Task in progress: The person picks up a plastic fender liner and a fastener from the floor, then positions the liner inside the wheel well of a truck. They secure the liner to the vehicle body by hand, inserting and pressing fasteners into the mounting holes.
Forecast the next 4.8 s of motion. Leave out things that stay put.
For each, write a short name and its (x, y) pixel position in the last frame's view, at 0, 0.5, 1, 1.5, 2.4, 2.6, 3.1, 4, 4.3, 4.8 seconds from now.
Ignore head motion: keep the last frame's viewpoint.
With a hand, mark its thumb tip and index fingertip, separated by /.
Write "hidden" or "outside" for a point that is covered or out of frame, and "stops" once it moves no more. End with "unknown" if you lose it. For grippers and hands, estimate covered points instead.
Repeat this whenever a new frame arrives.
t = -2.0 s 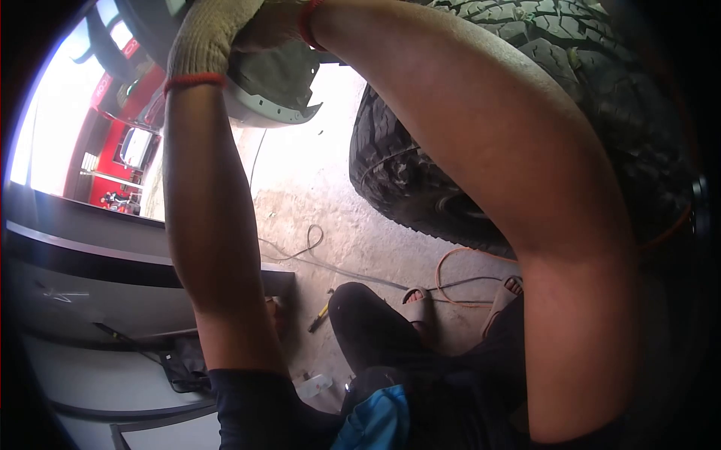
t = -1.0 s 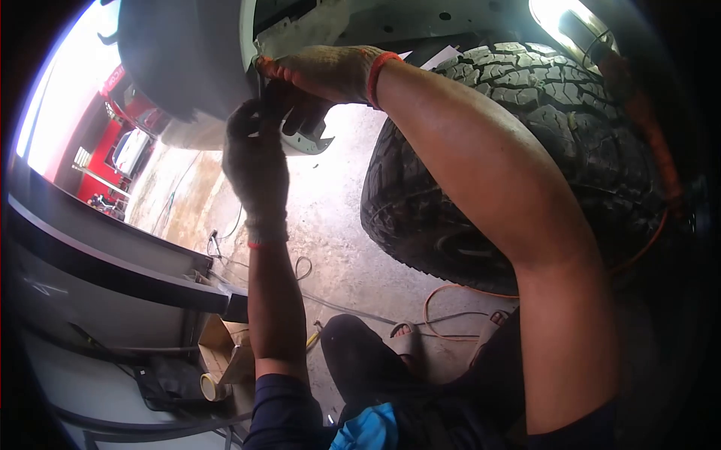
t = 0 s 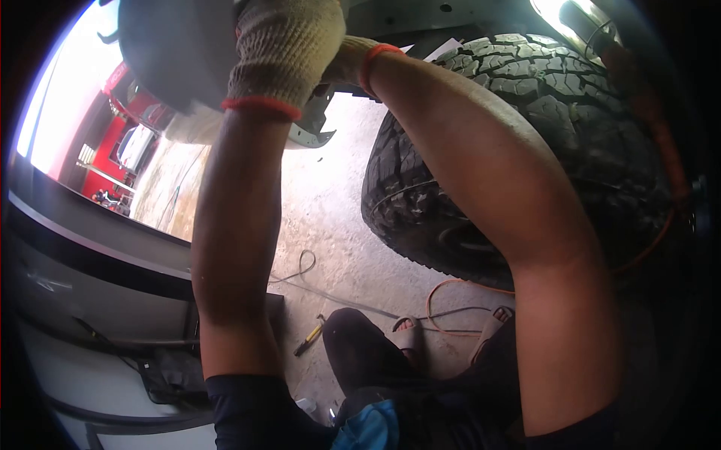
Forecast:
grey plastic fender liner: (315, 103) (313, 93) (295, 78) (317, 107) (325, 115) (322, 100) (317, 108) (305, 129) (305, 129) hidden
small metal wrench: hidden hidden hidden (231, 78) (251, 18) (256, 6) hidden hidden hidden (322, 434)
left hand: outside (301, 58)/(303, 57) (259, 129)/(256, 114) (232, 73)/(229, 65) (247, 30)/(252, 16) (250, 28)/(259, 14) unknown
right hand: (268, 74)/(279, 81) (356, 104)/(355, 90) (355, 87)/(358, 87) (324, 79)/(321, 84) (337, 78)/(316, 81) (339, 74)/(313, 79) unknown

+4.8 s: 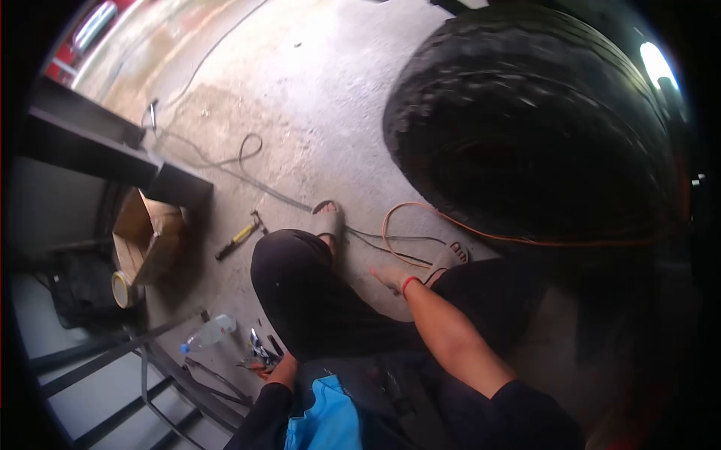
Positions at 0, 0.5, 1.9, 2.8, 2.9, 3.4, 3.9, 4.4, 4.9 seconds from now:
small metal wrench: (250, 365) hidden (302, 106) (296, 108) (297, 108) (299, 106) (300, 112) hidden hidden
left hand: (296, 344)/(293, 344) (305, 375)/(305, 380) (300, 101)/(298, 96) (301, 104)/(297, 100) (301, 103)/(298, 99) (302, 101)/(298, 96) (300, 108)/(295, 106) (294, 145)/(295, 147) (236, 149)/(239, 151)
right hand: (367, 268)/(373, 274) (364, 312)/(374, 321) (364, 85)/(373, 88) (443, 138)/(453, 146) (437, 143)/(448, 151) (450, 169)/(457, 175) (343, 119)/(347, 123) (304, 135)/(310, 135) (322, 112)/(320, 111)

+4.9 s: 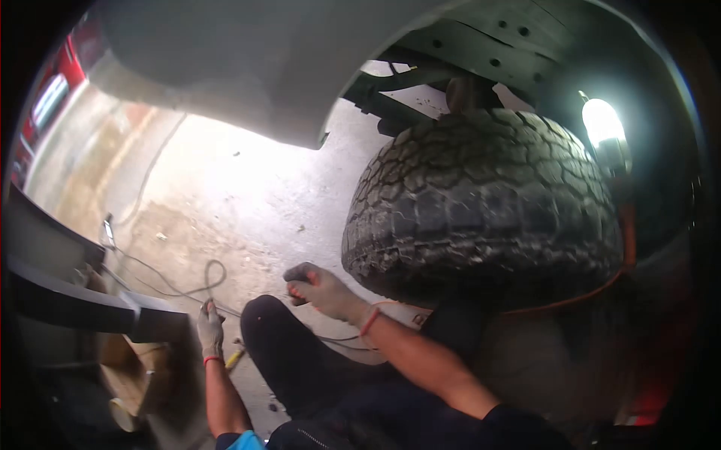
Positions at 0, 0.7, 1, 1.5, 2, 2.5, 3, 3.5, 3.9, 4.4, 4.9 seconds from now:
grey plastic fender liner: hidden (386, 36) (379, 26) (386, 16) (387, 14) (390, 16) (392, 28) (390, 29) (381, 31) stops
left hand: (210, 299)/(212, 297) (407, 97)/(399, 102) (414, 49)/(420, 30) (414, 36)/(433, 16) (426, 34)/(453, 11) (425, 36)/(445, 14) (422, 39)/(434, 20) (431, 37)/(431, 24) (436, 37)/(438, 24) (421, 40)/(433, 25) (419, 38)/(433, 24)
right hand: (290, 281)/(286, 277) (472, 8)/(468, 12) (473, 1)/(462, 0) outside outside outside outside outside outside outside outside

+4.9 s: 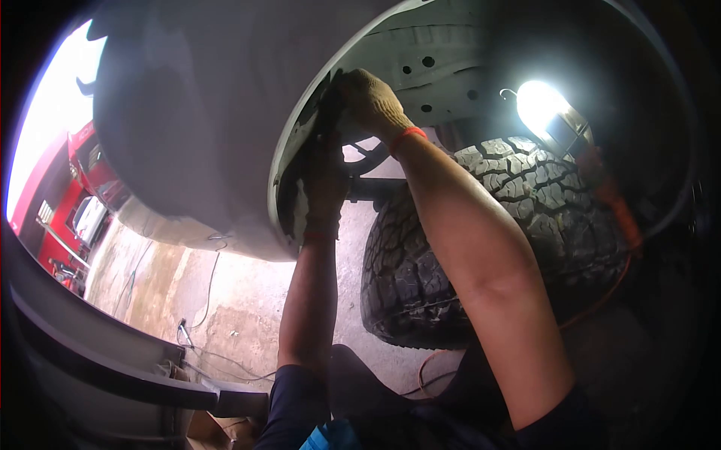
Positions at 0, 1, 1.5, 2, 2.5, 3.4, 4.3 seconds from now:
grey plastic fender liner: (302, 163) (304, 160) (311, 146) (308, 149) (309, 145) (307, 152) (307, 153)
small metal wrench: hidden (365, 197) (351, 185) hidden hidden hidden hidden
left hand: (332, 147)/(335, 128) (372, 196)/(367, 198) (359, 187)/(355, 188) (363, 102)/(348, 82) (370, 100)/(364, 89) (363, 130)/(369, 121) (364, 131)/(358, 117)
right hand: (338, 92)/(342, 84) (339, 76)/(345, 83) (356, 72)/(360, 84) (358, 100)/(352, 96) (349, 97)/(353, 91) (358, 83)/(354, 82) (347, 89)/(347, 87)

